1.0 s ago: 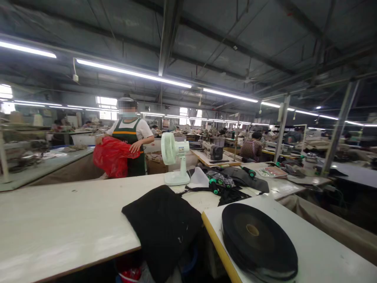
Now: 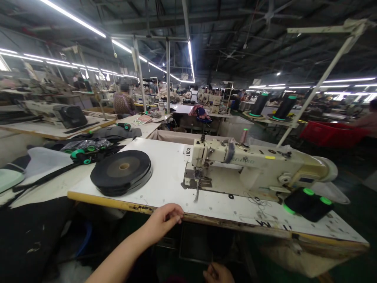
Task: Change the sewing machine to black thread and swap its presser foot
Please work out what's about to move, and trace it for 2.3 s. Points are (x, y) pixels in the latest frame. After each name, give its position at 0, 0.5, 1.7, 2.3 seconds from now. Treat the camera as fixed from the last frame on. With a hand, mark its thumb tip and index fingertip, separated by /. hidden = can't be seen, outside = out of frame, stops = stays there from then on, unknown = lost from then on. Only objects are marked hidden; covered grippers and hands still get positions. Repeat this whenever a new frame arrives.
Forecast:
small screwdriver: (213, 267) hidden (225, 191) hidden
left hand: (179, 217)/(182, 215) (201, 201)/(193, 198) (192, 192)/(188, 196) (193, 191)/(189, 194)
right hand: (203, 270)/(209, 277) (211, 212)/(212, 219) (226, 195)/(226, 187) (210, 179)/(210, 178)

